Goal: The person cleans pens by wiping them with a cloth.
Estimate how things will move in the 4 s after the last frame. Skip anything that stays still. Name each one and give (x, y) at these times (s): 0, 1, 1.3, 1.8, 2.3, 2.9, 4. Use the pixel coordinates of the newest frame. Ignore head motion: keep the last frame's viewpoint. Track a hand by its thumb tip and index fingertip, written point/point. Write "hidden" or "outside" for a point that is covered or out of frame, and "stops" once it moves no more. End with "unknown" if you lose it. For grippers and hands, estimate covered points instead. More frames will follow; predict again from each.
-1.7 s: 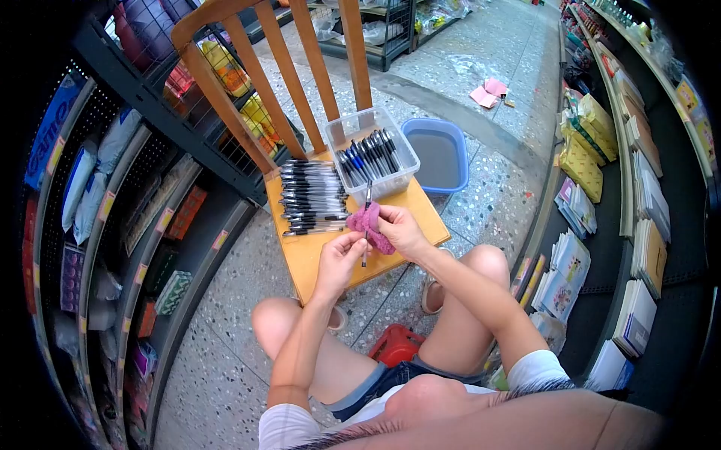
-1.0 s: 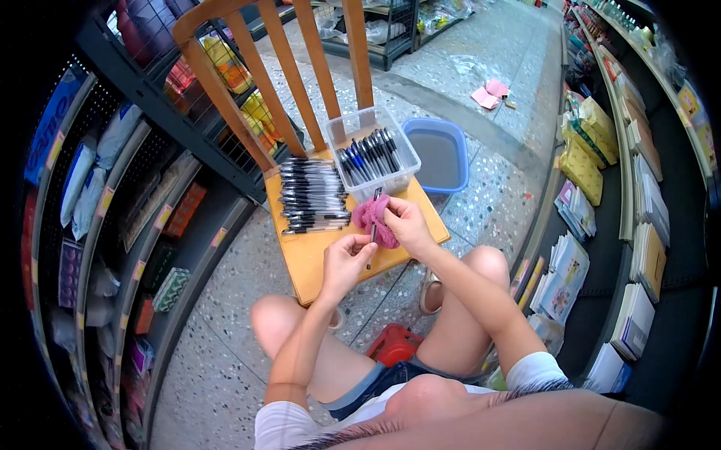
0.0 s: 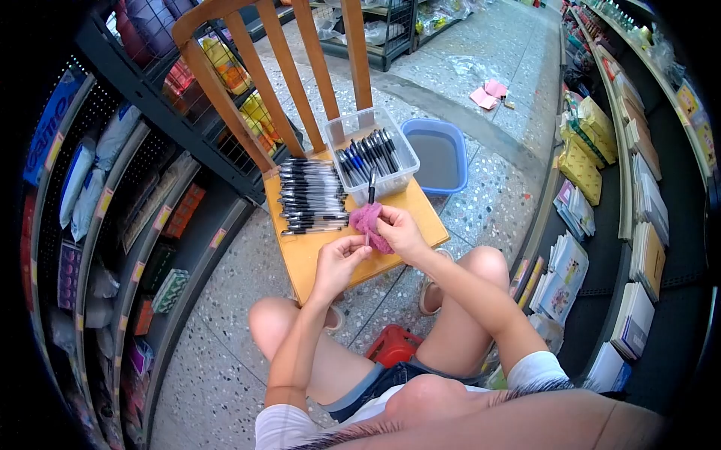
pink cloth: (371, 226) (359, 239) (360, 236) (363, 238) (362, 246) (362, 244) (360, 237)
clear pen with black cap: (370, 210) (323, 226) (323, 232) (319, 223) (323, 227) (323, 221) (348, 234)
left hand: (369, 248)/(369, 242) (310, 215)/(312, 207) (306, 212)/(303, 212) (299, 211)/(299, 204) (301, 216)/(304, 207) (303, 215)/(305, 206) (339, 221)/(343, 212)
right hand: (371, 218)/(361, 217) (354, 253)/(353, 258) (355, 254)/(356, 256) (356, 245)/(359, 254) (356, 247)/(359, 260) (371, 236)/(377, 241) (354, 237)/(351, 248)

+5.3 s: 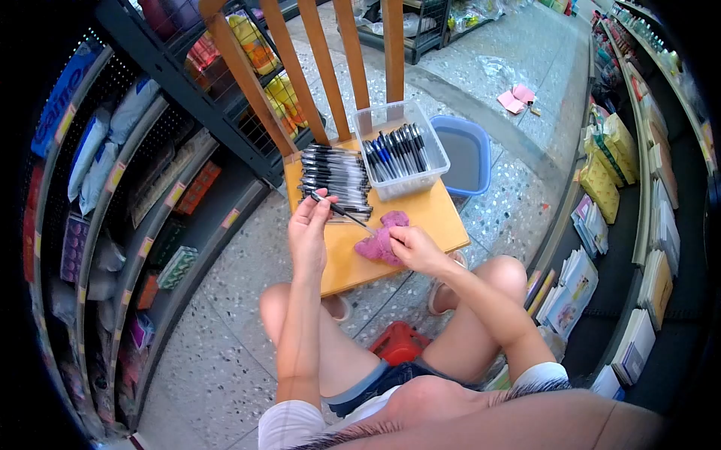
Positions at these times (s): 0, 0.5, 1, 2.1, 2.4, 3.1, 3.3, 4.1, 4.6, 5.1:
pink cloth: (382, 240) (384, 239) (396, 220) (398, 221) (406, 221) (400, 221) (402, 220) (391, 230) stops
clear pen with black cap: (339, 210) (333, 206) (389, 242) (390, 243) (391, 239) (394, 229) (396, 236) (394, 237) (377, 239) (340, 220)
left hand: (326, 202)/(324, 191) (332, 207)/(318, 189) (389, 239)/(389, 222) (394, 243)/(392, 228) (394, 241)/(393, 225) (393, 238)/(394, 224) (397, 243)/(397, 231) (377, 230)/(377, 221) (349, 213)/(351, 206) (304, 203)/(305, 196)
right hand: (389, 241)/(390, 245) (394, 239)/(399, 244) (401, 223)/(392, 204) (406, 214)/(397, 211) (413, 206)/(400, 209) (406, 214)/(394, 210) (407, 210)/(396, 208) (393, 222)/(385, 228) (384, 245)/(380, 253) (405, 245)/(402, 242)

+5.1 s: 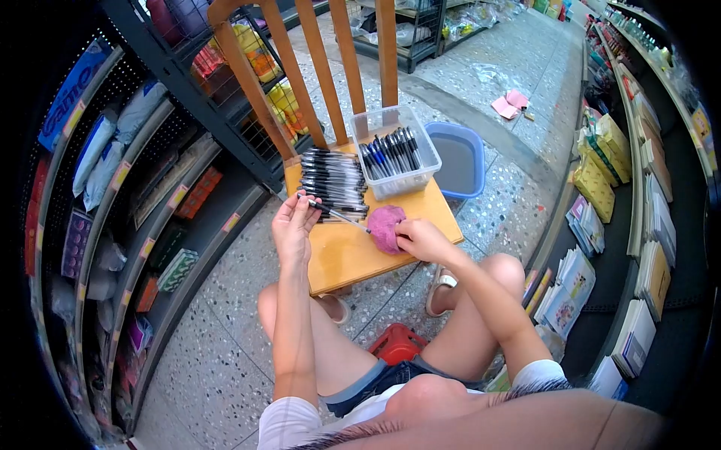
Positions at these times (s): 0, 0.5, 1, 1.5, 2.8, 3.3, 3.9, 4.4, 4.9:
pink cloth: (385, 228) (387, 227) (406, 226) (406, 226) (406, 226) (406, 226) (376, 232) (379, 238) (374, 234)
clear pen with black cap: (337, 215) (351, 210) (391, 148) (409, 145) hidden hidden hidden hidden hidden
clear pen with black cap: (331, 220) (331, 220) (331, 220) (331, 220) (331, 220) (331, 220) (327, 236) (309, 252) (353, 250)
left hand: (304, 198)/(304, 193) (317, 187)/(319, 183) (368, 114)/(368, 111) (409, 116)/(404, 117) (342, 145)/(344, 143) (303, 224)/(305, 211) (306, 242)/(302, 229) (314, 226)/(316, 220) (363, 229)/(363, 220)
right hand: (399, 240)/(396, 237) (398, 223)/(396, 213) (422, 177)/(421, 167) (429, 159)/(432, 149) (417, 166)/(419, 157) (363, 233)/(362, 227) (378, 235)/(377, 230) (382, 216)/(378, 215) (368, 230)/(361, 225)

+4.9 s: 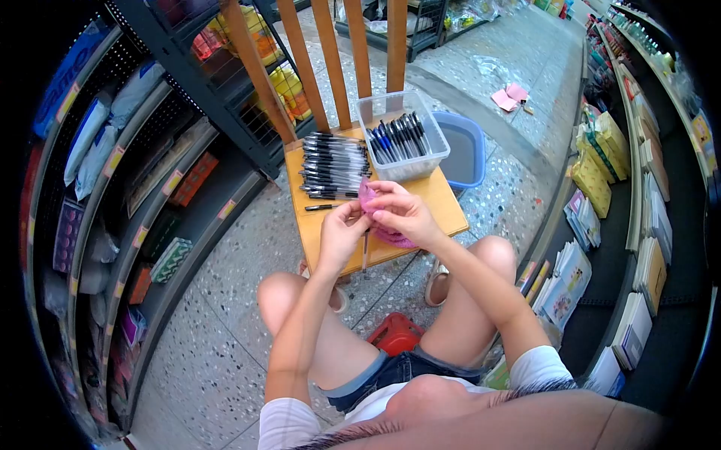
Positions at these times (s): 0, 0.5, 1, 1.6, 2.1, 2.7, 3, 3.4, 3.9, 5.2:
pink cloth: (384, 219) (398, 220) (387, 215) (403, 212) (395, 217) (401, 213) (395, 217) (401, 213) (392, 216) (383, 230)
clear pen with black cap: (366, 235) (380, 231) (372, 214) (376, 218) (371, 223) (378, 214) (379, 220) (392, 217) (391, 208) (380, 228)
left hand: (373, 214)/(372, 205) (389, 222)/(386, 203) (384, 221)/(381, 209) (383, 221)/(380, 210) (381, 220)/(376, 208) (382, 211)/(381, 204) (382, 211)/(380, 205) (393, 232)/(391, 228) (390, 229)/(393, 230) (372, 205)/(373, 213)
right hand: (379, 215)/(372, 209) (393, 192)/(388, 183) (380, 214)/(373, 196) (409, 177)/(407, 179) (393, 196)/(394, 189) (405, 182)/(400, 178) (397, 194)/(389, 188) (405, 183)/(396, 183) (390, 198)/(381, 194) (378, 215)/(367, 219)

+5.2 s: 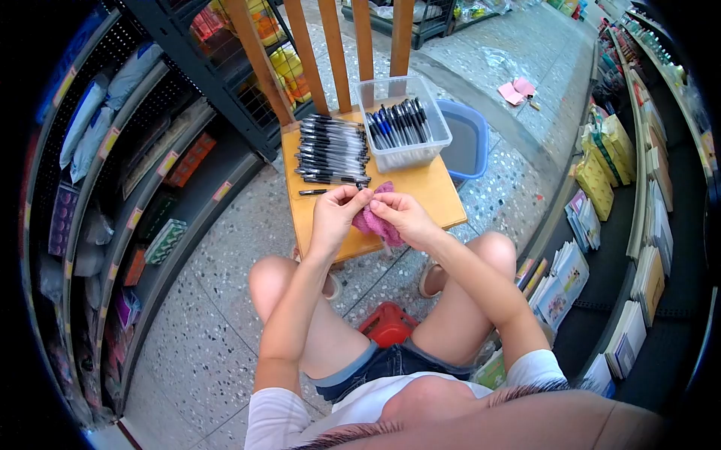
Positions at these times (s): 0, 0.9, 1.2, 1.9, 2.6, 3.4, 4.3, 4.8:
clear pen with black cap: (373, 216) (366, 213) (359, 208) (330, 196) (338, 199) (342, 201) (341, 193) (346, 194)
left hand: (367, 191)/(367, 199) (349, 183)/(357, 181) (339, 178)/(347, 177) (311, 171)/(311, 180) (304, 169)/(316, 167) (305, 168)/(316, 165) (301, 169)/(318, 167) (289, 169)/(319, 168)
right hand: (373, 203)/(361, 205) (369, 214)/(359, 214) (367, 216)/(358, 217) (365, 229)/(360, 223) (370, 231)/(364, 223) (376, 233)/(369, 226) (372, 216)/(364, 215) (376, 213)/(368, 218)

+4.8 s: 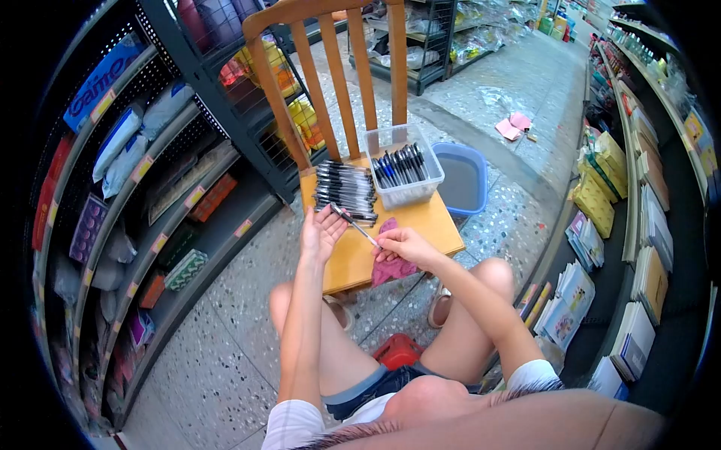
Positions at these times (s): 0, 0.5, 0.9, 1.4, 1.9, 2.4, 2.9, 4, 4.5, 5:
clear pen with black cap: (356, 226) (361, 214) (393, 178) (417, 156) hidden hidden hidden hidden hidden hidden
clear pen with blue cap: (389, 172) (389, 172) (389, 172) (389, 172) (389, 172) (405, 168) (420, 164) stops
left hand: (308, 206)/(333, 205) (340, 200)/(341, 190) (372, 157)/(372, 150) (407, 133)/(407, 131) (417, 143)/(411, 141) (423, 151)/(413, 137) (417, 162)/(409, 144) (400, 146)/(394, 136) (324, 206)/(324, 200) (318, 232)/(317, 221)
right hand: (381, 241)/(374, 246) (385, 236)/(378, 234) (414, 199)/(408, 192) (442, 165)/(440, 161) (442, 159)/(438, 157) (443, 160)/(440, 158) (443, 161)/(440, 159) (441, 161)/(439, 159) (388, 236)/(387, 231) (377, 274)/(372, 265)

